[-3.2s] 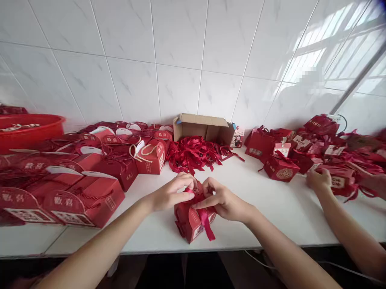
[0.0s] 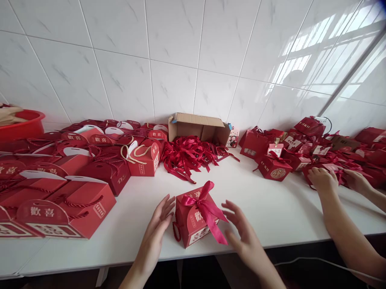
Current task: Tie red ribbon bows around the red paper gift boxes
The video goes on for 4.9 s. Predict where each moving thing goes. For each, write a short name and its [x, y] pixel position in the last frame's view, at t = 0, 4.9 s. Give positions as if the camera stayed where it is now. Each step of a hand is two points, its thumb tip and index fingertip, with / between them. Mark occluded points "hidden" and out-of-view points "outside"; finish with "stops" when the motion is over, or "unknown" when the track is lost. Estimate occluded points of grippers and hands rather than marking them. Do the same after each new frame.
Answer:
red paper gift box with cord handle: [70, 209] [143, 223]
left hand: [167, 208]/[168, 192] [132, 240]/[113, 205]

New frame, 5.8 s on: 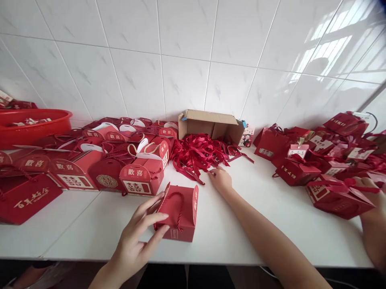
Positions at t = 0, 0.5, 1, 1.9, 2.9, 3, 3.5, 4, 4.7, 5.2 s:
red paper gift box with cord handle: [178, 212] [178, 208] [179, 210] [174, 214] [176, 220] [176, 219] [168, 227] [181, 218] [187, 227] [188, 218]
red satin ribbon: hidden hidden hidden [305, 213] [294, 257] [293, 257] [211, 235] [206, 229] [215, 233] [192, 194]
left hand: [158, 227]/[164, 221] [151, 221]/[145, 217] [140, 235]/[144, 233] unknown
right hand: [209, 174]/[207, 175] [205, 176]/[205, 178] [207, 178]/[207, 176] [343, 153]/[331, 156] [201, 207]/[202, 197] [198, 207]/[198, 196] [200, 180]/[197, 188] [192, 176]/[195, 194] [180, 201]/[188, 217] [224, 198]/[217, 203]

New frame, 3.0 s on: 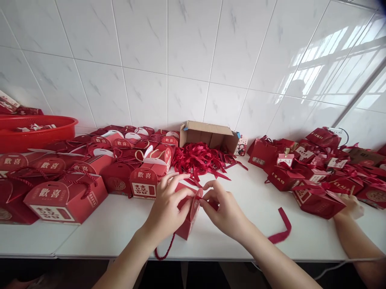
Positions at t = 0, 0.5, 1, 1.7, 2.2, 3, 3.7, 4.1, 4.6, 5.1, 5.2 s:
red paper gift box with cord handle: [185, 212] [183, 211] [188, 212] [194, 219] [193, 215] [193, 215] [193, 215] [193, 215] [203, 216] [209, 218] [209, 220]
red satin ribbon: [278, 234] [217, 216] [212, 215] [218, 223] [194, 196] [196, 194] [197, 195] [198, 195] [205, 197] [211, 198] [211, 198]
left hand: [188, 196]/[194, 198] [179, 179]/[181, 165] [175, 195]/[166, 180] [178, 200]/[172, 190] [144, 211]/[137, 217] [168, 198]/[167, 192] [151, 185]/[153, 193] [143, 184]/[145, 192] [153, 165]/[154, 166] [177, 162]/[178, 157] [183, 158]/[184, 152]
right hand: [203, 202]/[203, 193] [207, 175]/[204, 182] [200, 173]/[202, 189] [187, 197]/[195, 210] [225, 193]/[219, 199] [229, 202]/[231, 189] [233, 194]/[233, 191] [249, 187]/[238, 188] [245, 174]/[248, 173] [247, 163]/[246, 165] [248, 160]/[246, 162]

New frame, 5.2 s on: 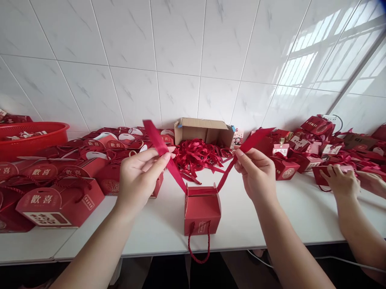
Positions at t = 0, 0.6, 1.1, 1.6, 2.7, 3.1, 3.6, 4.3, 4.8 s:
red paper gift box with cord handle: [202, 212] [202, 212] [202, 212] [202, 212] [205, 211] [207, 209] [205, 211] [205, 214] [210, 216]
red satin ribbon: [202, 192] [203, 190] [206, 153] [202, 169] [205, 198] [205, 197] [204, 201] [205, 204] [215, 194]
left hand: [171, 155]/[173, 148] [190, 140]/[197, 145] [208, 155]/[204, 169] [194, 160]/[190, 177] [147, 221]/[147, 216] [189, 203]/[185, 197] [198, 203]/[191, 208] [188, 199]/[181, 208] [210, 192]/[205, 180]
right hand: [237, 152]/[237, 154] [230, 142]/[221, 144] [209, 156]/[203, 160] [213, 165]/[198, 168] [258, 211]/[258, 208] [226, 190]/[222, 184] [210, 199]/[222, 209] [227, 198]/[233, 214] [225, 196]/[224, 202]

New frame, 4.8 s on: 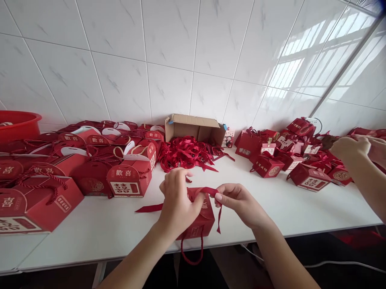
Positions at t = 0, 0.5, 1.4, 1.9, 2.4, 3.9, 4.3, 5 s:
red paper gift box with cord handle: [198, 215] [195, 215] [189, 218] [190, 219] [190, 219] [188, 224] [191, 226] [191, 230]
red satin ribbon: [204, 193] [197, 197] [197, 187] [194, 193] [193, 193] [192, 197] [197, 210] [198, 214]
left hand: [199, 191]/[194, 179] [185, 195]/[181, 190] [203, 172]/[203, 170] [186, 197]/[187, 200] [185, 202]/[186, 206] [189, 202]/[192, 203] [187, 205]/[191, 210] [186, 205]/[191, 209]
right hand: [214, 195]/[213, 201] [196, 197]/[193, 202] [190, 196]/[198, 213] [194, 196]/[200, 198] [196, 197]/[196, 197] [196, 201]/[189, 206] [209, 208]/[201, 209] [202, 203]/[191, 203]

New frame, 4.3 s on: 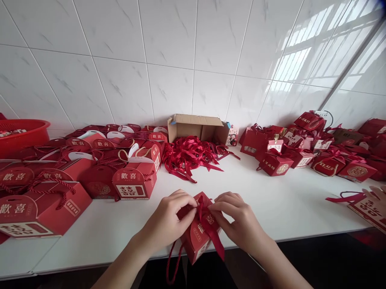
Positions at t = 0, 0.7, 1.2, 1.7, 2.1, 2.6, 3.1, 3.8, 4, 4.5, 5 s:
left hand: [193, 207]/[198, 213] [192, 207]/[197, 211] [189, 203]/[194, 209] [185, 208]/[193, 209] [191, 212]/[196, 213] [202, 203]/[193, 208] [208, 202]/[203, 210] [206, 207]/[202, 208] stops
right hand: [216, 210]/[207, 212] [208, 205]/[197, 206] [210, 210]/[194, 212] [210, 214]/[195, 219] [210, 214]/[195, 219] [213, 210]/[201, 216] [215, 200]/[208, 201] [218, 199]/[212, 194] [215, 200]/[210, 200] [213, 199]/[207, 200] [211, 197]/[205, 188]

